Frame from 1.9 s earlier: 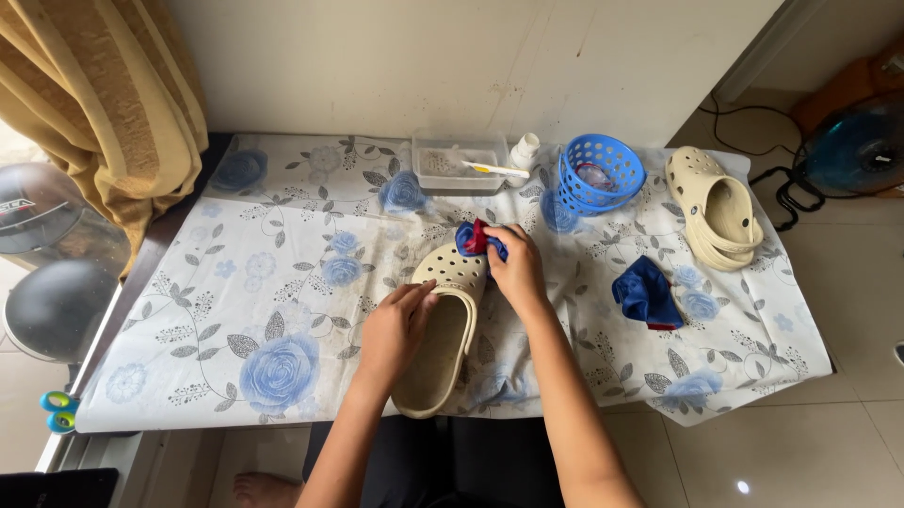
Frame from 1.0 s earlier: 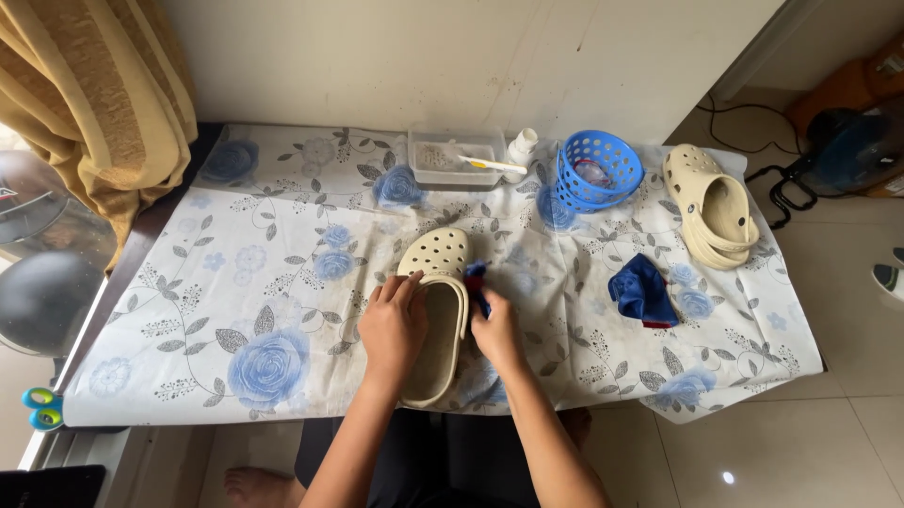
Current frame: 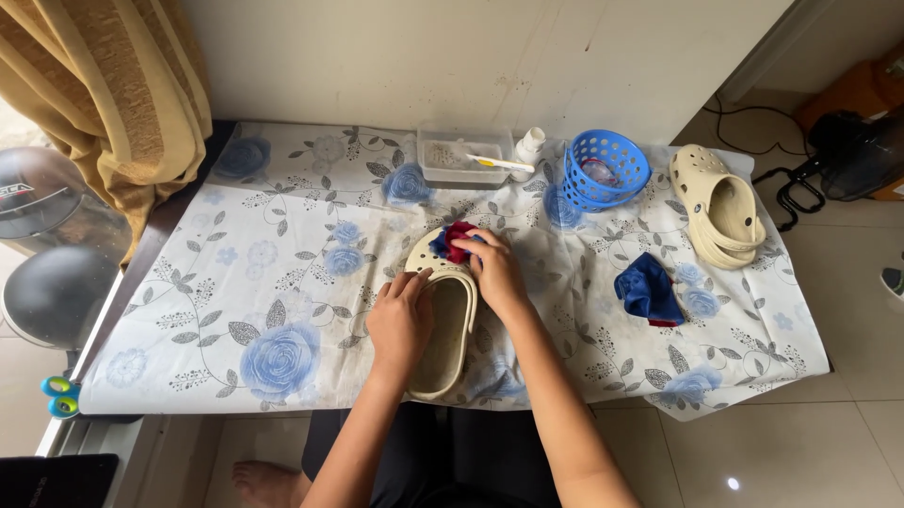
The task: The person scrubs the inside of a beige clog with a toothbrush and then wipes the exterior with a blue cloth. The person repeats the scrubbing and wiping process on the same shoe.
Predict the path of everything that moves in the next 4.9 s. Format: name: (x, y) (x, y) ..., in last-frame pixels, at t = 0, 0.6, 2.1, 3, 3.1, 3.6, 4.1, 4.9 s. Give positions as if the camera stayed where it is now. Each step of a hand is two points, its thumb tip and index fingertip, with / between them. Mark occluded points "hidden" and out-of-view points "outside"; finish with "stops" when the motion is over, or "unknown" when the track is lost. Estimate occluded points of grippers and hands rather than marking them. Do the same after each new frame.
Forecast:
beige clog: (441, 310) (442, 310) (457, 276) (344, 275) (330, 266) (326, 290) (329, 297) (333, 296)
blue and red cloth: (453, 241) (466, 241) (637, 277) (630, 272) stops
white and yellow toothbrush: (500, 162) (500, 162) (500, 162) (483, 162) (483, 157) (494, 166) (474, 186) (401, 315)
left hand: (428, 288)/(430, 274) (428, 288)/(431, 274) (443, 257)/(446, 244) (318, 273)/(319, 247) (304, 272)/(304, 244) (302, 292)/(297, 265) (289, 312)/(295, 275) (317, 277)/(321, 267)
right hand: (474, 255)/(455, 243) (481, 252)/(476, 237) (614, 293)/(619, 276) (505, 173)/(505, 172) (507, 178)/(508, 176) (516, 213)/(519, 180) (505, 217)/(504, 209) (446, 322)/(410, 303)

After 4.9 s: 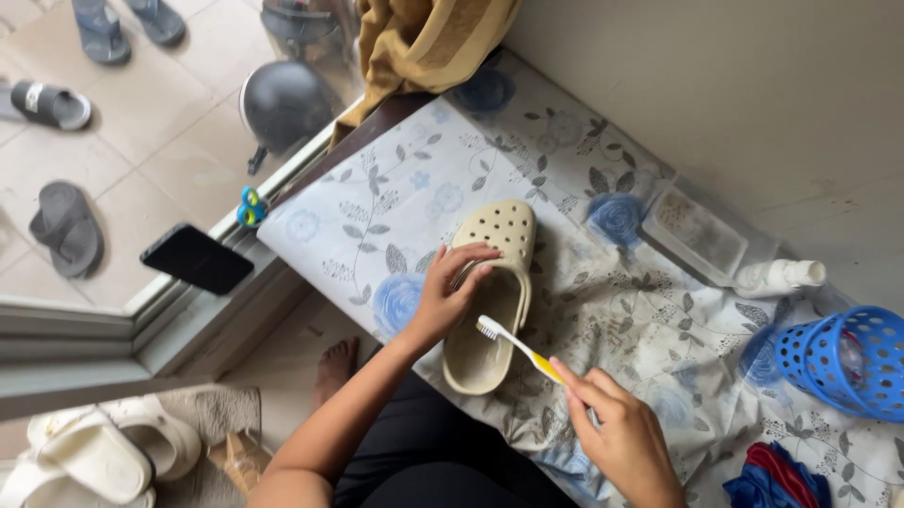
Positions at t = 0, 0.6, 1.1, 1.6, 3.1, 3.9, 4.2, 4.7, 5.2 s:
beige clog: (490, 294) (457, 261) (524, 215) (528, 219) (527, 225) stops
white and yellow toothbrush: (538, 361) (477, 335) (544, 265) (547, 282) (544, 331) (532, 331) (524, 267) (524, 274) (520, 283)
left hand: (489, 267)/(497, 259) (463, 250)/(469, 236) (535, 208)/(544, 192) (531, 210)/(532, 187) (518, 212)/(528, 187) stops
right hand: (573, 398)/(553, 356) (501, 378)/(488, 344) (542, 317)/(549, 285) (543, 341)/(552, 303) (558, 386)/(538, 345) (550, 391)/(533, 340) (524, 302)/(521, 273) (534, 319)/(523, 276) (531, 329)/(518, 287)

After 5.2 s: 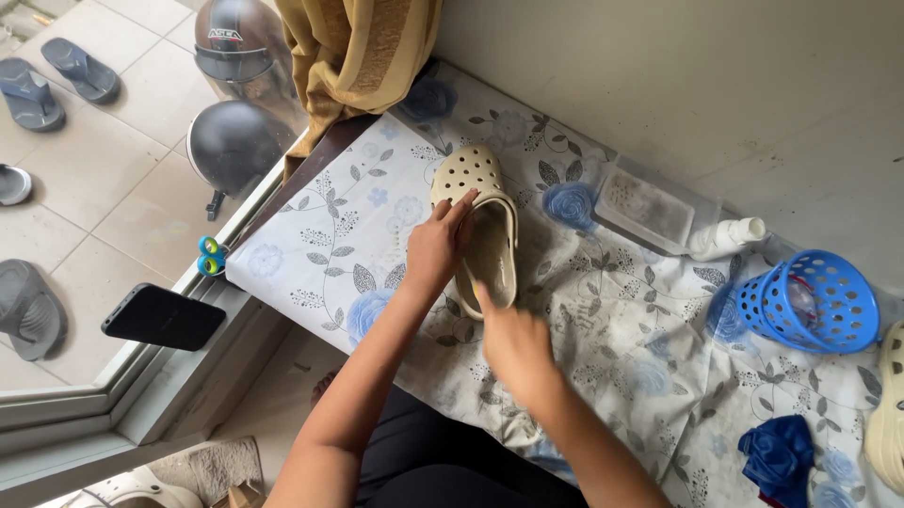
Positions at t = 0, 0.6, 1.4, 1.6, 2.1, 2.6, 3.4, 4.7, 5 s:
white and yellow toothbrush: (477, 288) (488, 329) (470, 274) (484, 302) (478, 268) (494, 260) (497, 281) (474, 305) (475, 287)
right hand: (500, 328)/(482, 290) (512, 384)/(499, 336) (479, 304)/(473, 291) (506, 357)/(491, 313) (489, 299)/(483, 273) (496, 300)/(500, 268) (508, 320)/(504, 289) (489, 351)/(482, 308) (483, 331)/(475, 291)

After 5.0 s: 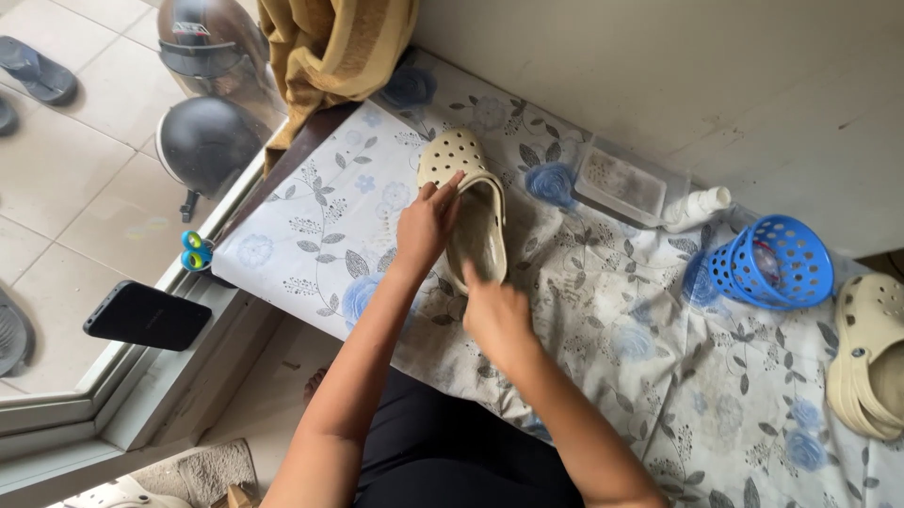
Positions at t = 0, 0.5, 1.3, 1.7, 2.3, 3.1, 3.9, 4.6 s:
white and yellow toothbrush: (468, 264) (483, 304) (472, 303) (482, 295) (473, 294) (482, 321) (514, 326) (509, 324)
right hand: (478, 305)/(468, 268) (502, 352)/(488, 309) (489, 343)/(478, 299) (501, 334)/(489, 298) (485, 332)/(480, 299) (495, 375)/(489, 327) (528, 370)/(522, 336) (521, 370)/(516, 327)

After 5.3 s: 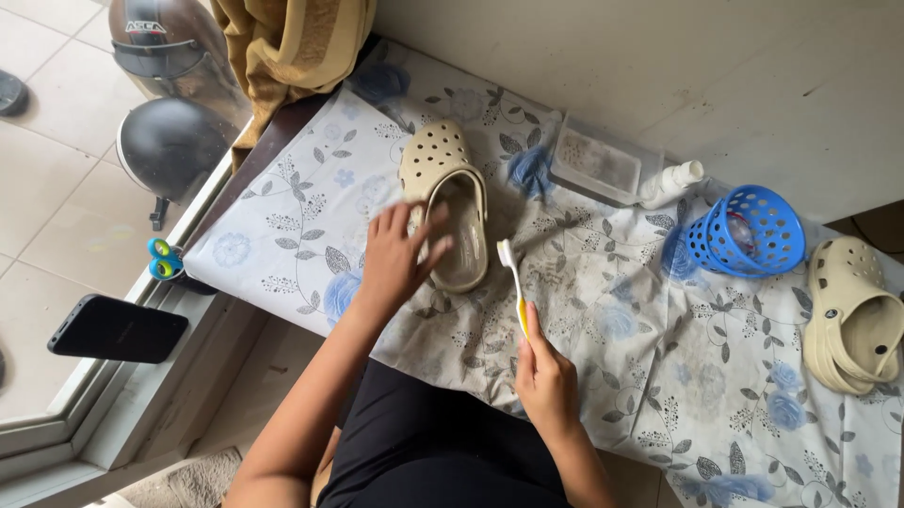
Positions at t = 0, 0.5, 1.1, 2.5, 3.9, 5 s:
beige clog: (446, 205) (457, 208) (459, 206) (448, 212) (510, 254) (510, 253)
white and yellow toothbrush: (520, 301) (531, 308) (520, 310) (507, 278) (512, 330) hidden
left hand: (451, 240)/(445, 208) (471, 279)/(467, 269) (472, 274)/(468, 265) (450, 272)/(443, 270) (500, 253)/(519, 216) (505, 245)/(518, 214)
right hand: (526, 344)/(530, 308) (538, 348)/(544, 313) (521, 330)/(526, 307) (505, 303)/(513, 279) (526, 374)/(525, 328) (501, 282)/(498, 278)

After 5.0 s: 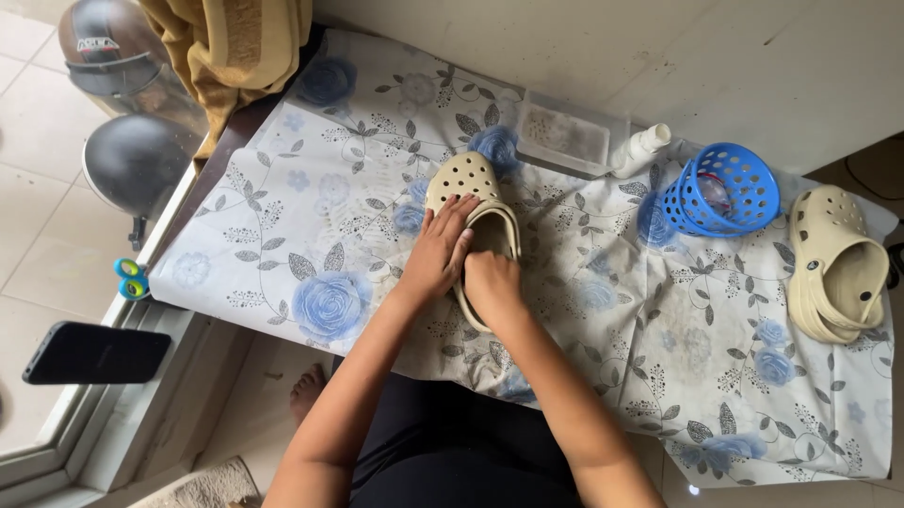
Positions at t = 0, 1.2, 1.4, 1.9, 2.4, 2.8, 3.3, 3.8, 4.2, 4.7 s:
white and yellow toothbrush: hidden hidden (497, 280) (498, 286) (498, 293) (498, 298) (493, 297) (487, 297) (482, 297) hidden
right hand: (477, 269)/(474, 265) (481, 260)/(475, 269) (513, 328)/(507, 291) (485, 258)/(480, 262) (484, 262)/(476, 268) (506, 354)/(505, 301) (483, 251)/(477, 259) (480, 245)/(472, 256) (507, 345)/(488, 304) (480, 291)/(476, 286)

